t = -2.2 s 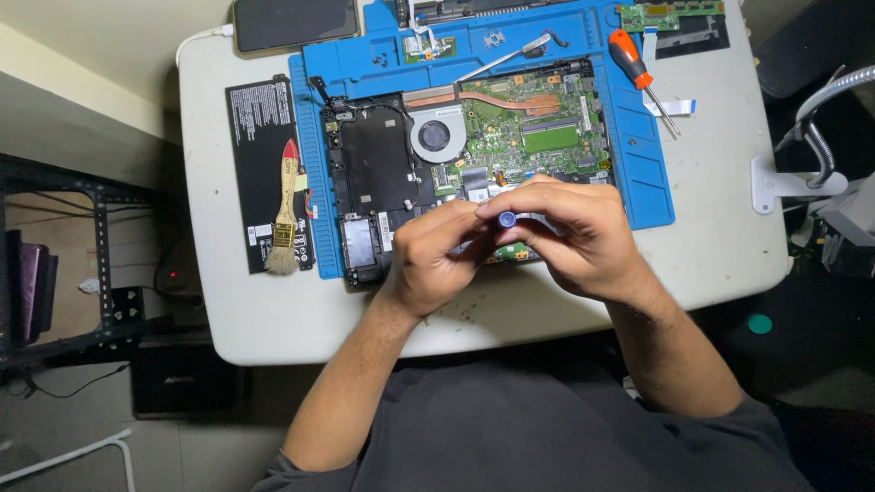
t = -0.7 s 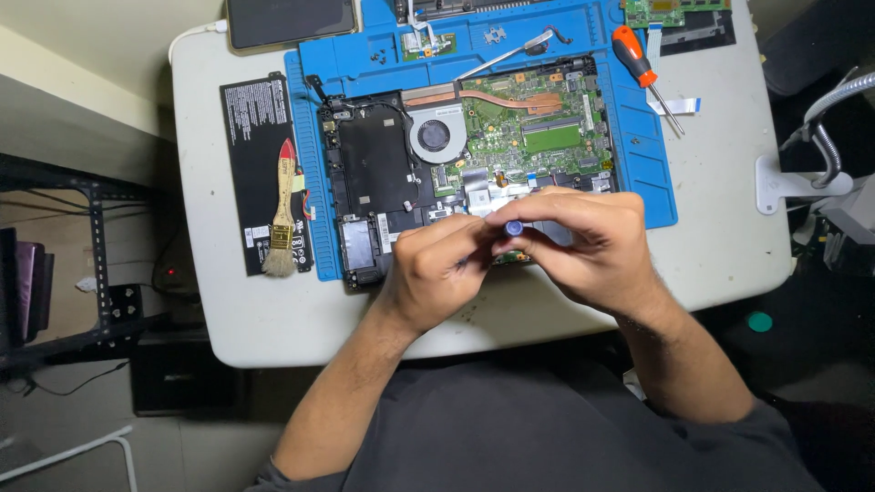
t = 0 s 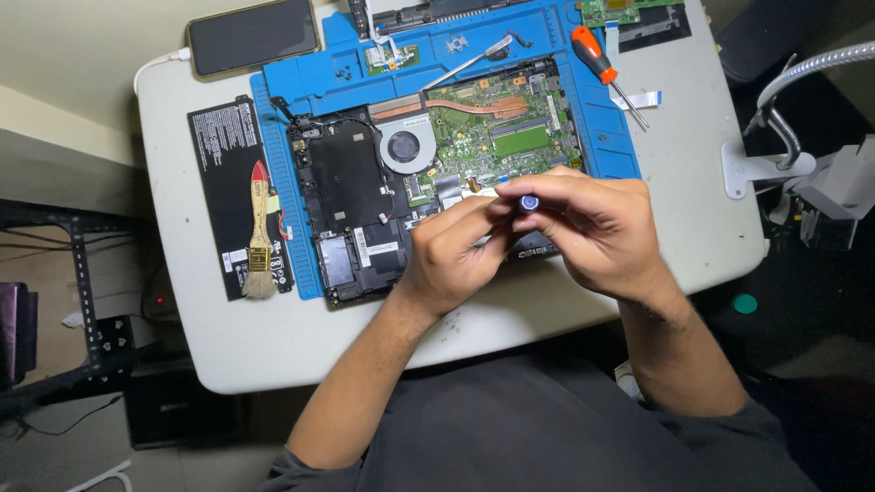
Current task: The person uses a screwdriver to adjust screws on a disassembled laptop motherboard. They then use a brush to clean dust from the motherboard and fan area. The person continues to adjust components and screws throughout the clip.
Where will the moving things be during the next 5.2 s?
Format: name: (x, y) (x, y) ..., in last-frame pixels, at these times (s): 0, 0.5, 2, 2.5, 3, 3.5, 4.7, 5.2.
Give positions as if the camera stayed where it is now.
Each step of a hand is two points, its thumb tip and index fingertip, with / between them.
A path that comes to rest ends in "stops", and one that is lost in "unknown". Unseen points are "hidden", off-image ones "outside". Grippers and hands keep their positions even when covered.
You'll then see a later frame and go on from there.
blue-capped precision screwdriver: (528, 205) (528, 206) (541, 223) (542, 214) (547, 225) (549, 239) (560, 257) (223, 271)
left hand: (520, 206)/(519, 224) (515, 210)/(519, 223) (502, 222)/(531, 226) (526, 231)/(530, 232) (530, 233)/(531, 237) (521, 240)/(532, 248) (528, 246)/(544, 269) (262, 252)/(270, 253)
right hand: (516, 212)/(504, 190) (516, 213)/(505, 193) (527, 225)/(521, 216) (529, 219)/(523, 195) (535, 229)/(530, 209) (536, 246)/(525, 227) (543, 254)/(548, 248) (578, 255)/(598, 187)

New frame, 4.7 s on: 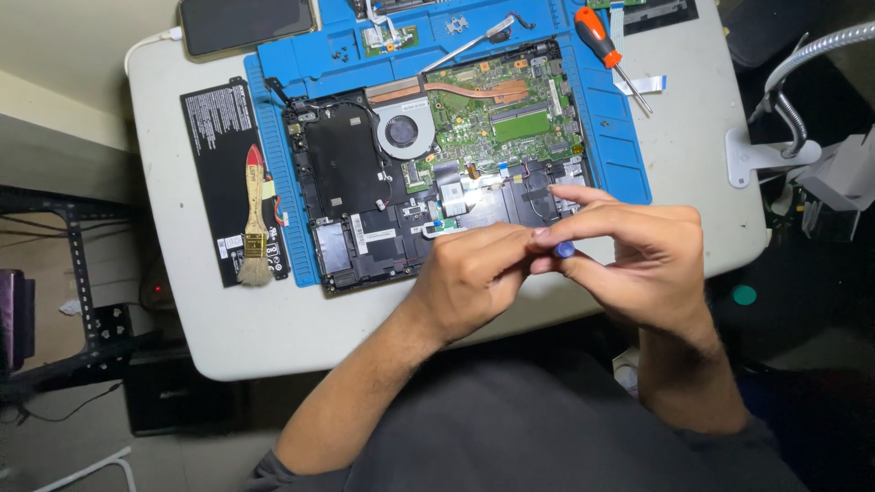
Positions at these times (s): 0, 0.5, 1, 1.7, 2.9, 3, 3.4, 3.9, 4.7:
blue-capped precision screwdriver: (561, 250) (202, 270) (247, 235) (273, 211) (293, 213) stops
left hand: (528, 239)/(544, 263) (254, 244)/(263, 245) (271, 208)/(275, 222) (283, 207)/(285, 192) (447, 236)/(442, 219) (443, 238)/(432, 223) (441, 239)/(439, 236) (437, 231)/(438, 229) (436, 230)/(438, 229)
right hand: (543, 247)/(549, 241) (579, 248)/(601, 178) (516, 234)/(524, 205) (514, 224)/(520, 203) (491, 248)/(491, 232) (489, 249)/(489, 234) (468, 258)/(466, 236) stops

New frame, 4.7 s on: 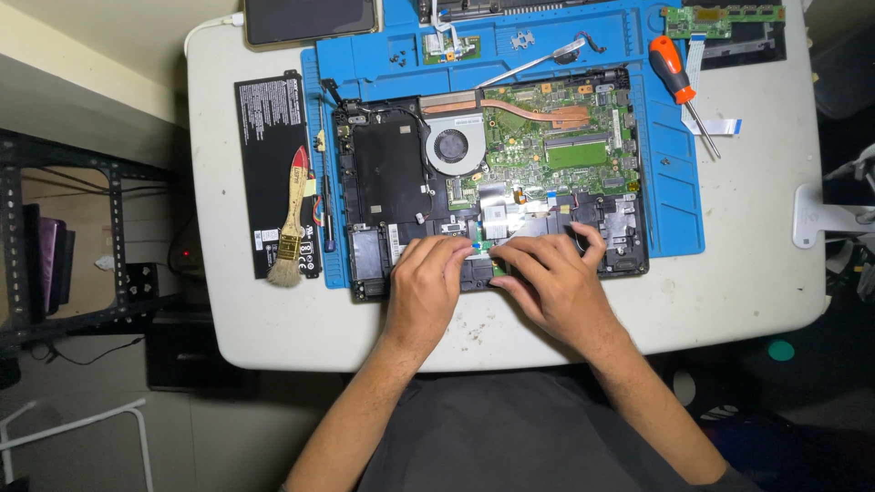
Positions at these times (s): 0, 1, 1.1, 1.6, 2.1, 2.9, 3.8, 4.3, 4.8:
left hand: (468, 246)/(469, 244) (468, 247)/(470, 245) (467, 248)/(470, 246) (468, 247)/(471, 246) (467, 248)/(470, 247) (471, 248)/(472, 249) (471, 252)/(473, 254) (479, 253)/(477, 252) (512, 296)/(507, 269)
right hand: (494, 278)/(496, 252) (494, 278)/(494, 249) (494, 278)/(495, 249) (494, 278)/(495, 249) (493, 279)/(496, 250) (493, 280)/(493, 253) (485, 293)/(485, 254) (484, 303)/(489, 254) (483, 301)/(493, 272)

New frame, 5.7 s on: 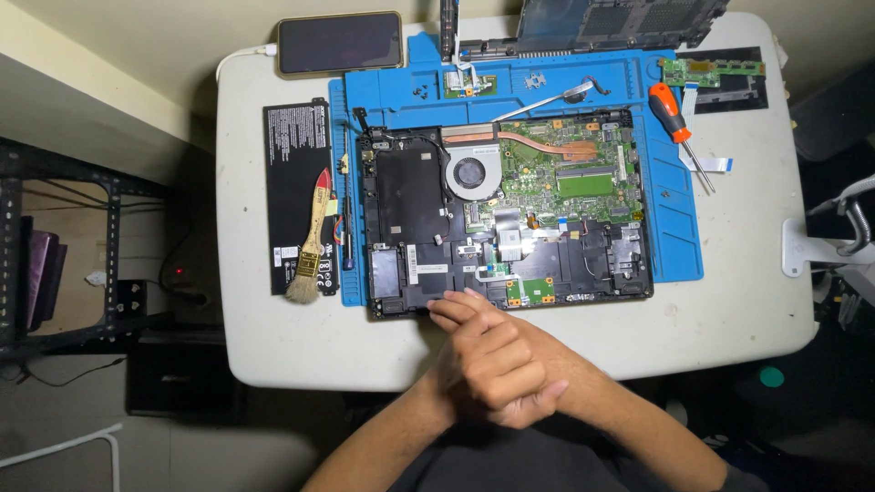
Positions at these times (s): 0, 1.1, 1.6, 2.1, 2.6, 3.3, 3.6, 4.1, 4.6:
left hand: (552, 375)/(518, 380) (466, 268)/(461, 255) (444, 250)/(449, 232) (448, 244)/(448, 234) (458, 232)/(444, 226) (429, 230)/(455, 213) (426, 227)/(447, 206) stops
right hand: (458, 321)/(458, 288) (489, 346)/(471, 324) (504, 325)/(491, 303) (510, 311)/(499, 285) (474, 234)/(473, 212) (473, 222)/(480, 190) (475, 220)/(478, 191) (487, 203)/(479, 188) (489, 204)/(494, 187)

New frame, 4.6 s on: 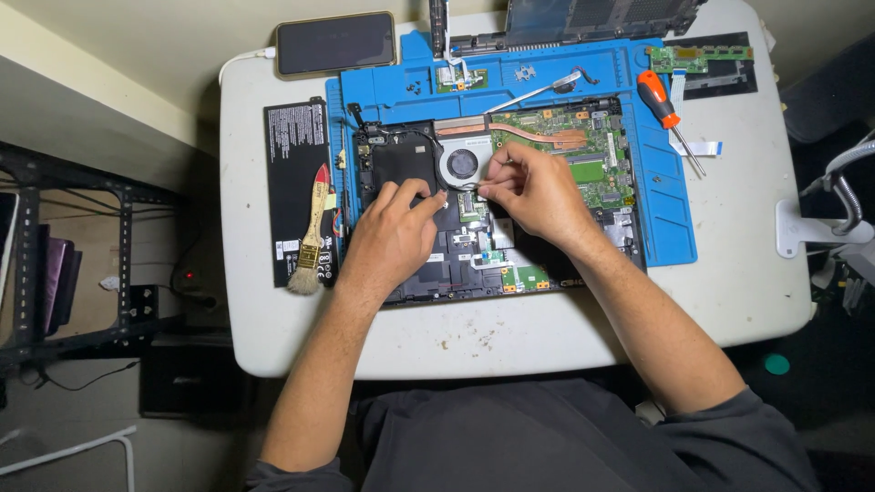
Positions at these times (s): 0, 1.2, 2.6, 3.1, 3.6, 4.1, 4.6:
thin black cable with white connector: (453, 190) (451, 194) (466, 203) (469, 205) stops
left hand: (422, 216)/(440, 202) (423, 219)/(441, 206) (466, 213)/(468, 212) stops
right hand: (485, 194)/(489, 176) (478, 198)/(504, 182) (481, 214)/(493, 202) (481, 212)/(489, 201) (485, 211)/(488, 201) (480, 215)/(484, 206) (480, 213)/(477, 205)

